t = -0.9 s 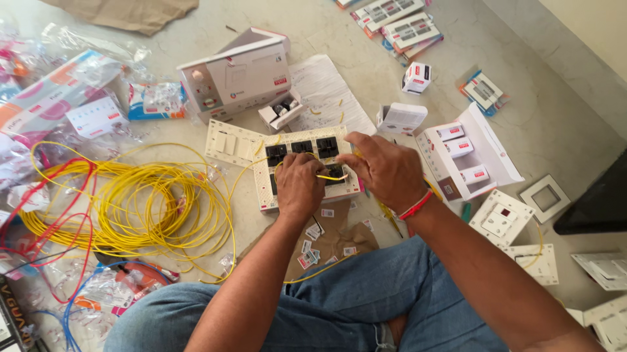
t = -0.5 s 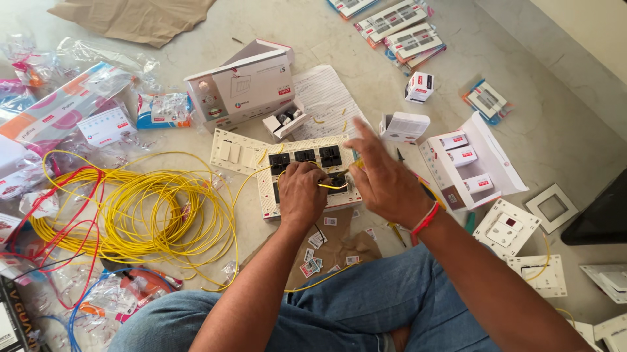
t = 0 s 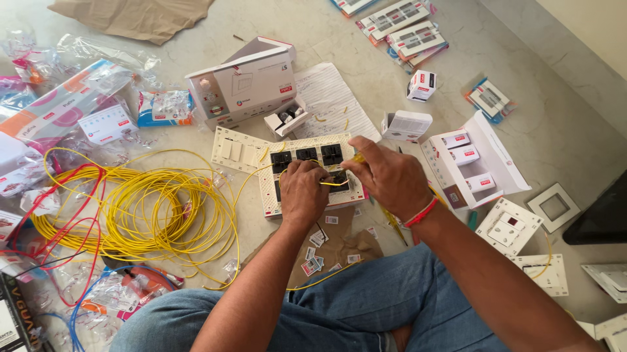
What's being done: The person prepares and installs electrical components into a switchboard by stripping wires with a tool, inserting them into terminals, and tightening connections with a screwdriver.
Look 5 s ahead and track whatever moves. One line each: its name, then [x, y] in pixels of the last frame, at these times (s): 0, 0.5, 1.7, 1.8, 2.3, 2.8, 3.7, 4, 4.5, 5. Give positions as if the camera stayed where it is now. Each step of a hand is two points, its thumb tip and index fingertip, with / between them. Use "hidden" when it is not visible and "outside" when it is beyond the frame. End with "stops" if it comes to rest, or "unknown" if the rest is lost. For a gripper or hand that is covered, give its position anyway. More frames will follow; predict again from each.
yellow screwdriver: [355, 160] [355, 162] [351, 160] [352, 161] [350, 166] [356, 162] [355, 164] [361, 164] [372, 161] [359, 189]
yellow wire lead: [323, 183] [324, 183] [322, 184] [322, 184] [322, 183] [322, 183] [307, 171] [297, 178] [319, 178] [319, 178]
left hand: [328, 179]/[327, 177] [327, 178]/[325, 176] [328, 178]/[325, 177] [329, 178]/[325, 177] [328, 179]/[325, 176] [325, 180]/[326, 177] [294, 152]/[294, 145] [264, 166]/[262, 161] [291, 187]/[292, 176] [328, 210]/[335, 191]
right hand: [347, 165]/[352, 141] [347, 166]/[348, 143] [344, 167]/[345, 143] [343, 169]/[350, 145] [354, 170]/[346, 162] [347, 165]/[356, 154] [349, 163]/[358, 156] [356, 160]/[365, 154] [371, 156]/[378, 141] [365, 194]/[370, 187]

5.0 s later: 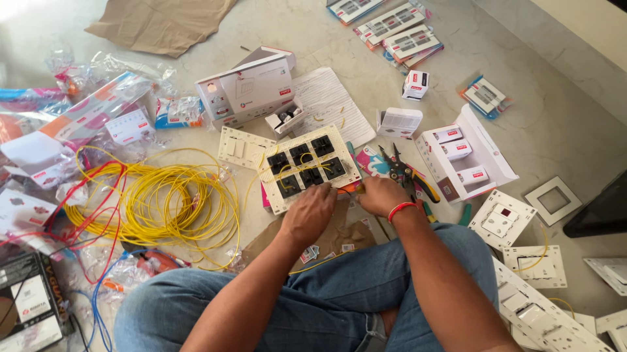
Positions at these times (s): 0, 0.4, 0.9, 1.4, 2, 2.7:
white switchboard with six black modules: [307, 167] [306, 165] [301, 174] [316, 162] [310, 155] [315, 163]
yellow screwdriver: [358, 191] [368, 220] stops
left hand: [324, 207]/[330, 190] [327, 214]/[333, 194] [355, 218]/[357, 189] [323, 208]/[323, 215] [273, 168]/[276, 158] [280, 173]/[283, 168]
right hand: [362, 194]/[368, 188] [344, 164]/[354, 159] [340, 182]/[337, 183] [354, 176]/[350, 174] [359, 162]/[353, 146] [357, 165]/[352, 155]

